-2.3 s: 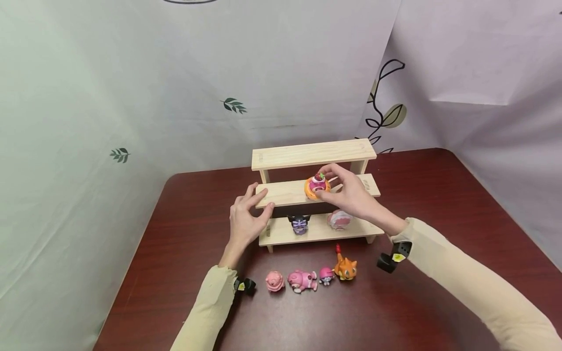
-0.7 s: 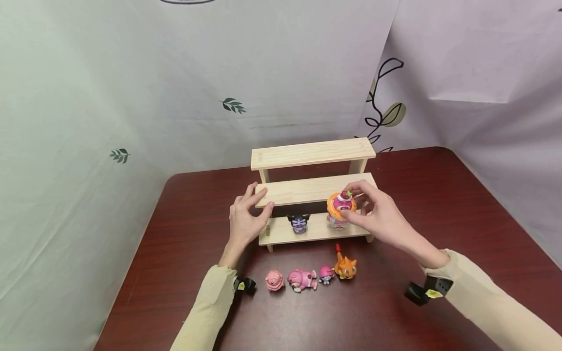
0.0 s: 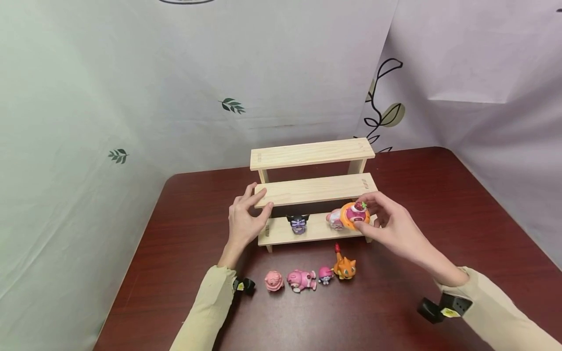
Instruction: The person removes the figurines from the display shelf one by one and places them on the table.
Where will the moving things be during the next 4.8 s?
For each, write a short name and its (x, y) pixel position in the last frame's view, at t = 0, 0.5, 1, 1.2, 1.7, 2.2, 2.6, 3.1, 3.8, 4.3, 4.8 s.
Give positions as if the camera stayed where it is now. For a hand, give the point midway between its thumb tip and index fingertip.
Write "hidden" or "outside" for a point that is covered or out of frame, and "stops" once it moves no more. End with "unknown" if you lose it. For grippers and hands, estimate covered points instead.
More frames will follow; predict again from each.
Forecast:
orange and magenta cake figurine: (355, 214) (362, 224) (371, 231) (372, 233) (371, 243) (369, 250) (367, 256) stops
right hand: (355, 216) (363, 226) (373, 232) (373, 236) (372, 246) (370, 253) (367, 259) (367, 264) (368, 264) (369, 263) (379, 253)

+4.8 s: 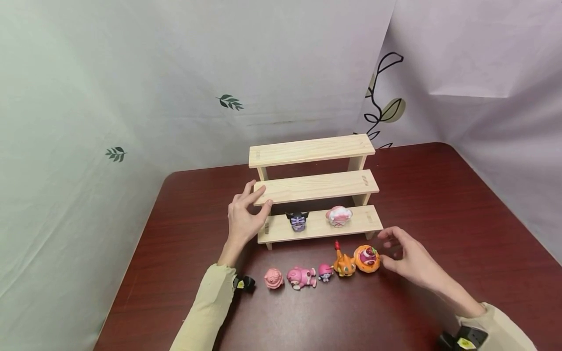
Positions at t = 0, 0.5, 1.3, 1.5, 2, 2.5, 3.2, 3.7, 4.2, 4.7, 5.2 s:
pink and white figurine: (338, 215) (338, 215) (338, 215) (338, 215) (338, 215) (338, 215) (339, 216) (339, 216) (340, 217) (344, 218) (351, 221)
right hand: (379, 251) (374, 232) (362, 217) (359, 216) (349, 217) (341, 217) (337, 217) (336, 217) (337, 217) (341, 219) (347, 222)

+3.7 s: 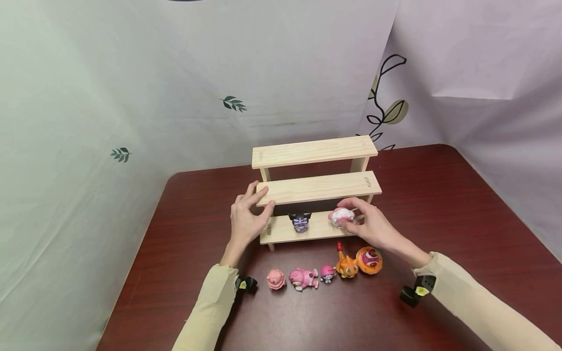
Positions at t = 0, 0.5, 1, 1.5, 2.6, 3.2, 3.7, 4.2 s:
pink and white figurine: (342, 217) (343, 218) (347, 219) (354, 222) (372, 229) (386, 235) (393, 241) (396, 246)
right hand: (338, 218) (339, 218) (344, 220) (350, 223) (369, 230) (382, 237) (390, 242) (394, 247)

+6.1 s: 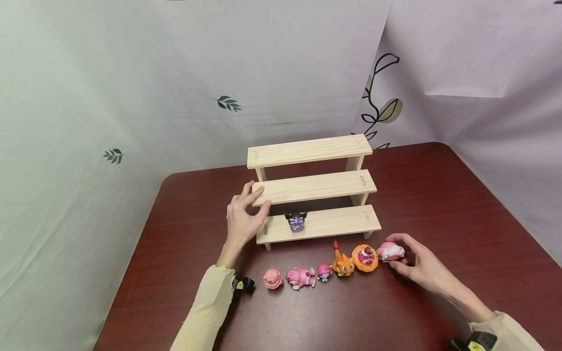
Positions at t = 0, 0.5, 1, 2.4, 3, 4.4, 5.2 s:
right hand: (388, 255) (389, 255) (391, 249) (328, 228) (309, 222) (293, 224) (292, 224)

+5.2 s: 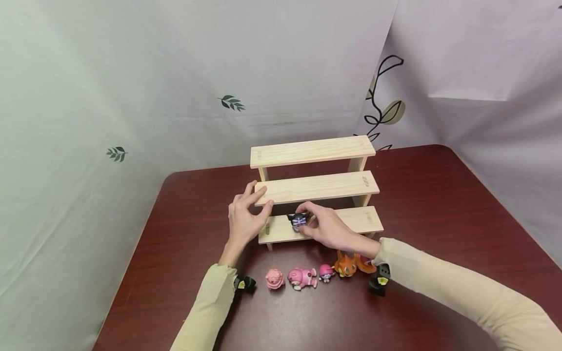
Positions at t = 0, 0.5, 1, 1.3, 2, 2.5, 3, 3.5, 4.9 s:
black and purple figurine: (299, 221) (302, 221) (309, 222) (314, 222) (333, 223) (350, 223) (370, 221) (391, 219) (414, 236)
right hand: (294, 224) (297, 225) (304, 225) (311, 226) (331, 225) (347, 225) (366, 224) (388, 223) (415, 238)

